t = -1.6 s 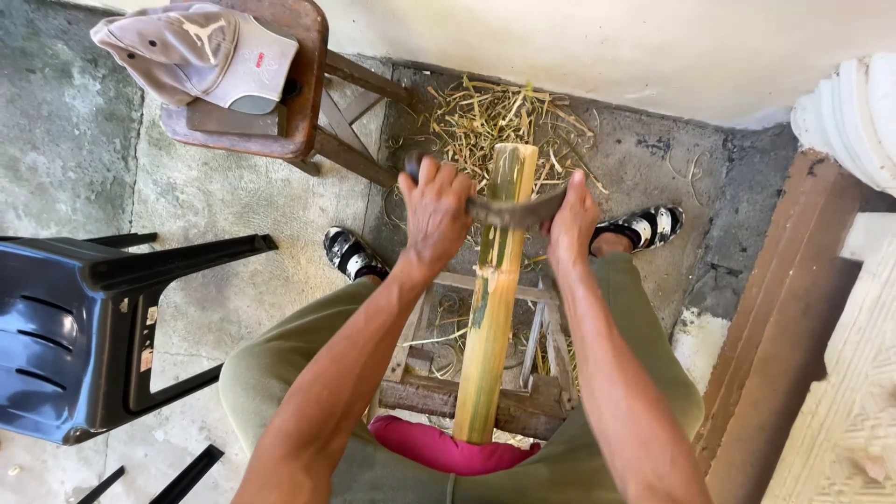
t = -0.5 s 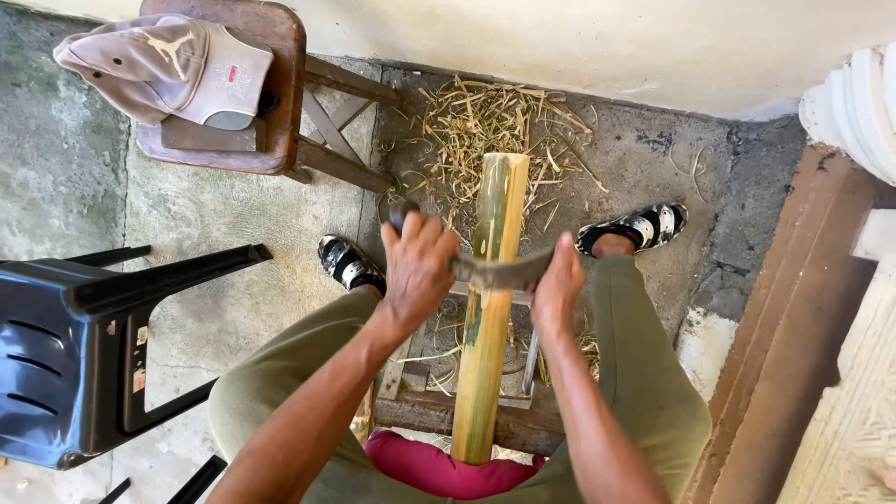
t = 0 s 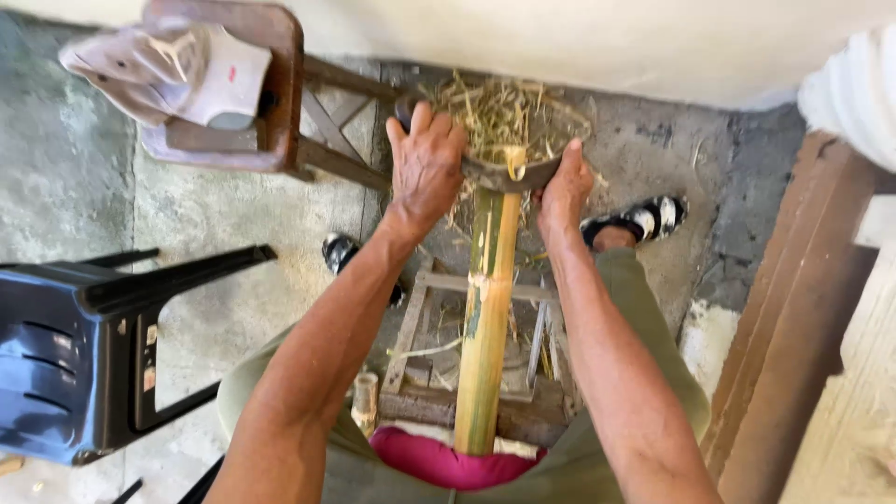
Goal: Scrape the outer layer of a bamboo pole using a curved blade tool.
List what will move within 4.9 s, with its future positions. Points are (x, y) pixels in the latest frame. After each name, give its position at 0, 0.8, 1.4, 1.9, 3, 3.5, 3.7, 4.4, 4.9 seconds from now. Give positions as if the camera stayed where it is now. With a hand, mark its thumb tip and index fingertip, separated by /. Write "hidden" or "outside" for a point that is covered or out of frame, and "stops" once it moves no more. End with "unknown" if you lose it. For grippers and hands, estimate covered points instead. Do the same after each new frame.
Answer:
curved blade tool: (487, 175) (467, 284) (465, 211) (462, 279) (458, 321) (463, 168) (461, 263) (471, 194) (467, 288)
left hand: (457, 149)/(456, 156) (437, 259)/(431, 265) (441, 184)/(434, 188) (433, 251)/(428, 257) (430, 289)/(419, 303) (431, 155)/(430, 160) (442, 236)/(426, 253) (437, 180)/(437, 183) (434, 256)/(428, 266)
right hand: (581, 141)/(559, 166) (554, 237)/(536, 258) (567, 165)/(548, 188) (552, 225)/(534, 244) (548, 266)/(535, 288) (555, 107)/(544, 135) (551, 203)/(533, 222) (564, 128)/(548, 154) (561, 249)/(544, 270)

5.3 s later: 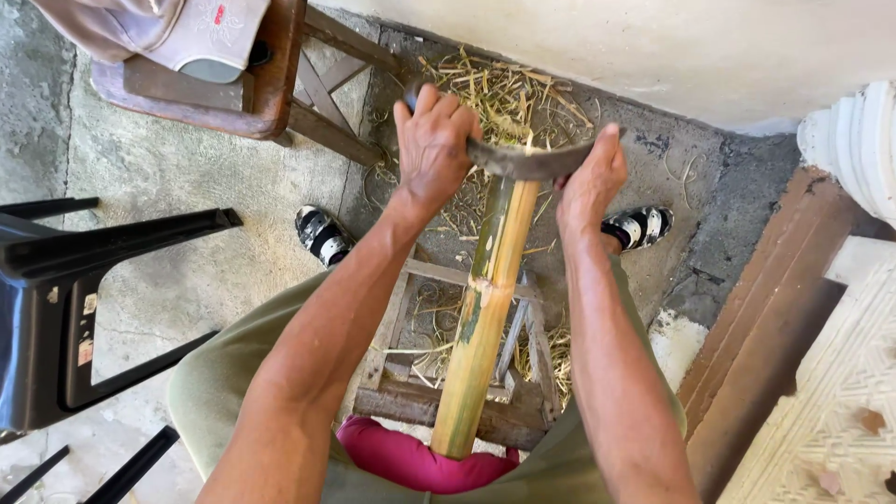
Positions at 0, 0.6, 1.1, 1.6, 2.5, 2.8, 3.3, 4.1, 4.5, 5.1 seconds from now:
curved blade tool: (498, 161) (498, 150) (482, 264) (504, 161) (507, 115) (506, 184) (518, 162) (363, 244) (378, 270) (442, 387)
bamboo pole: (487, 301) (487, 301) (487, 301) (487, 301) (487, 301) (487, 301) (487, 301) (481, 302) (470, 339) (469, 404)
left hand: (473, 129)/(468, 139) (472, 117)/(465, 123) (459, 224)/(447, 235) (491, 121)/(476, 127) (486, 91)/(473, 107) (482, 147)/(476, 148) (503, 125)/(493, 121) (368, 253)/(366, 271) (379, 294)/(372, 308) (420, 362)/(402, 371)
right hand: (612, 135)/(587, 154) (608, 114)/(582, 131) (575, 238)/(554, 255) (613, 143)/(586, 159) (615, 92)/(591, 110) (598, 167)/(576, 181) (596, 154)/(575, 173) (435, 353)/(479, 321) (440, 367)/(473, 344) (566, 353)/(536, 355)

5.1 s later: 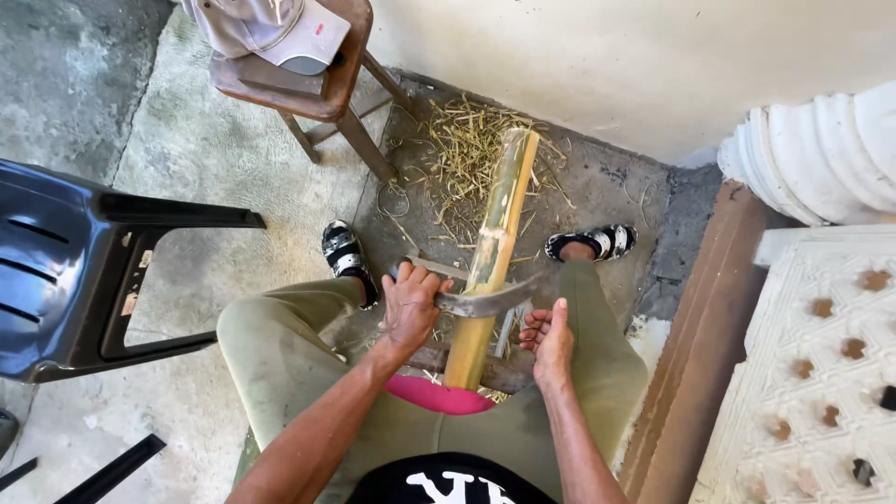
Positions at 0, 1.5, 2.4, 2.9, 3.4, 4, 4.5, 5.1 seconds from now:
curved blade tool: (465, 304) (485, 290) (495, 268) (495, 248) (501, 252) (495, 240) (493, 249) (483, 272)
left hand: (448, 281)/(432, 290) (457, 268)/(460, 267) (471, 242)/(468, 243) (473, 228)/(471, 229) (475, 227)/(476, 227) (470, 220)/(469, 220) (467, 231)/(466, 229) (455, 254)/(456, 252)
right hand: (560, 305)/(534, 315) (563, 263)/(542, 281) (572, 242)/(552, 260) (572, 239)/(549, 255) (580, 228)/(557, 245) (573, 212)/(555, 235) (572, 216)/(553, 239) (560, 235)/(544, 258)

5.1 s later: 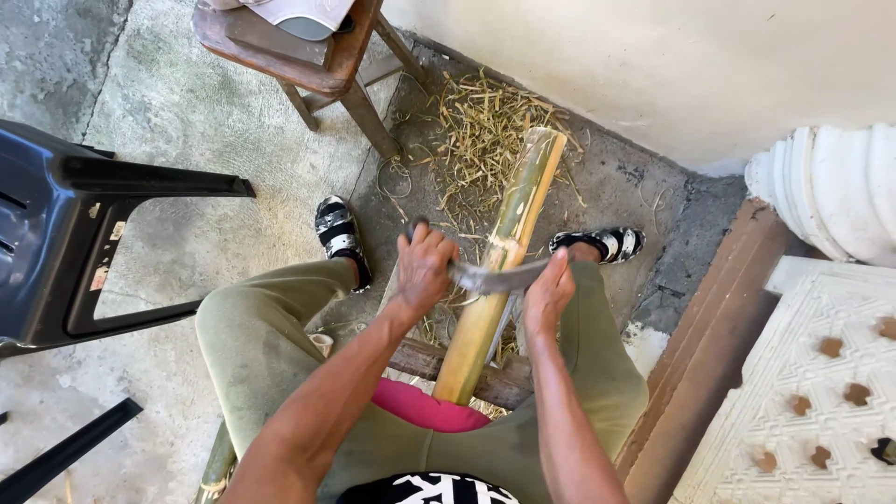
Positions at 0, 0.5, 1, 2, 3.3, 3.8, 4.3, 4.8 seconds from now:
curved blade tool: (479, 280) (467, 313) (472, 315) (493, 258) (487, 287) (501, 271) (497, 272) (509, 260)
left hand: (451, 258)/(453, 256) (445, 285)/(437, 289) (452, 291)/(449, 293) (460, 250)/(464, 244) (460, 279)/(461, 272) (473, 254)/(472, 252) (471, 250)/(472, 249) (475, 240)/(477, 240)
right hand: (563, 250)/(543, 270) (548, 290)/(532, 312) (555, 288)/(535, 299) (573, 217)/(556, 236) (565, 248)/(544, 267) (587, 235)/(567, 254) (580, 236)/(565, 257) (594, 227)/(577, 247)

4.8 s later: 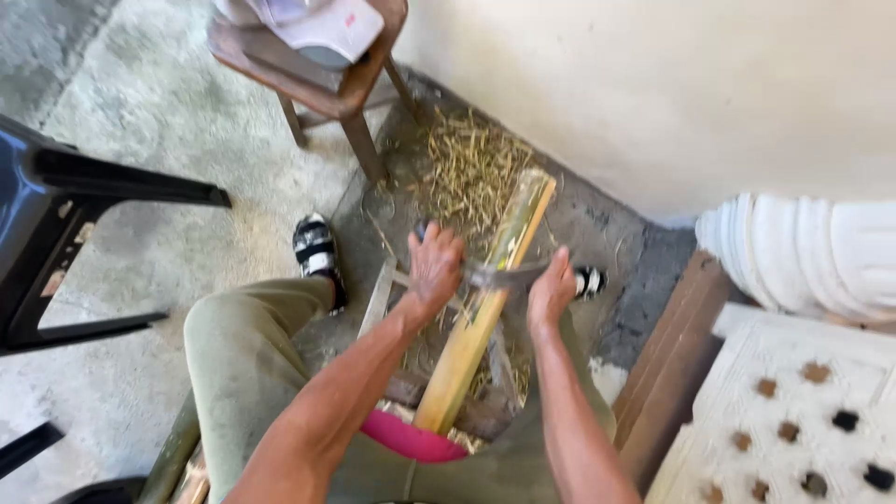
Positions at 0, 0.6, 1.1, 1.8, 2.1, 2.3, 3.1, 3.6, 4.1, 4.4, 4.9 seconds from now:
curved blade tool: (484, 277) (482, 283) (477, 267) (522, 175) (476, 269) (483, 247) (484, 250) (500, 212) (499, 204) (510, 183) (489, 229)
left hand: (455, 256)/(456, 256) (451, 252)/(455, 250) (454, 243)/(452, 241) (497, 153)/(495, 148) (466, 232)/(450, 237) (465, 215)/(458, 220) (466, 219)/(464, 219) (484, 175)/(478, 182) (482, 172)/(478, 174) (499, 157)/(492, 160) (480, 196)/(475, 199)
right hand: (563, 251)/(546, 268) (558, 262)/(538, 271) (556, 246)/(535, 258) (595, 159)/(576, 173) (554, 255)/(536, 271) (561, 235)/(540, 245) (560, 243)/(540, 254) (573, 210)/(554, 224) (575, 204)/(555, 216) (582, 177)/(563, 191) (564, 231)/(542, 241)

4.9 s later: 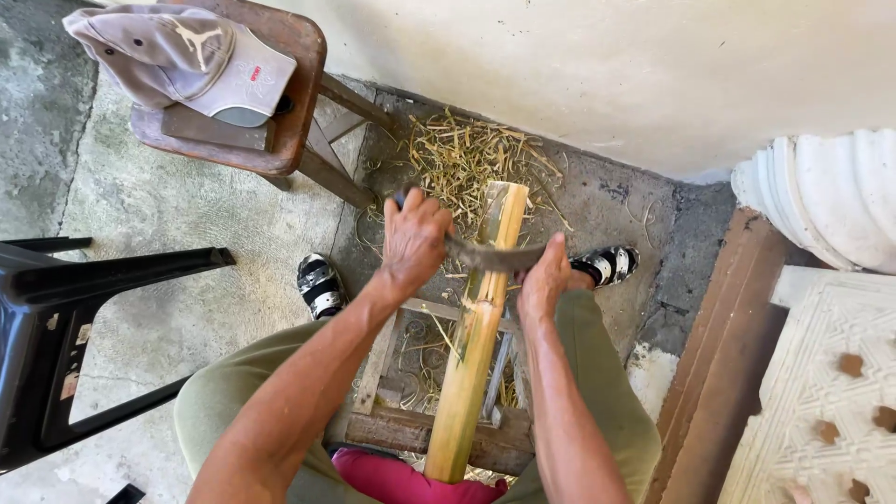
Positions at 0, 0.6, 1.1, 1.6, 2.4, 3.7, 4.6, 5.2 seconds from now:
curved blade tool: (473, 256) (465, 295) (479, 231) (465, 292) (457, 304) (483, 228) (472, 282) (482, 195)
left hand: (451, 228)/(445, 232) (435, 266)/(434, 269) (453, 206)/(449, 212) (434, 259)/(430, 264) (432, 278)/(423, 292) (455, 217)/(452, 225) (447, 263)/(441, 278) (447, 193)/(449, 202)
right hand: (562, 237)/(540, 251) (550, 270)/(531, 285) (562, 200)/(545, 219) (549, 266)/(529, 285) (540, 257)/(526, 279) (568, 176)/(551, 203) (547, 226)/(534, 256) (567, 151)/(553, 174)

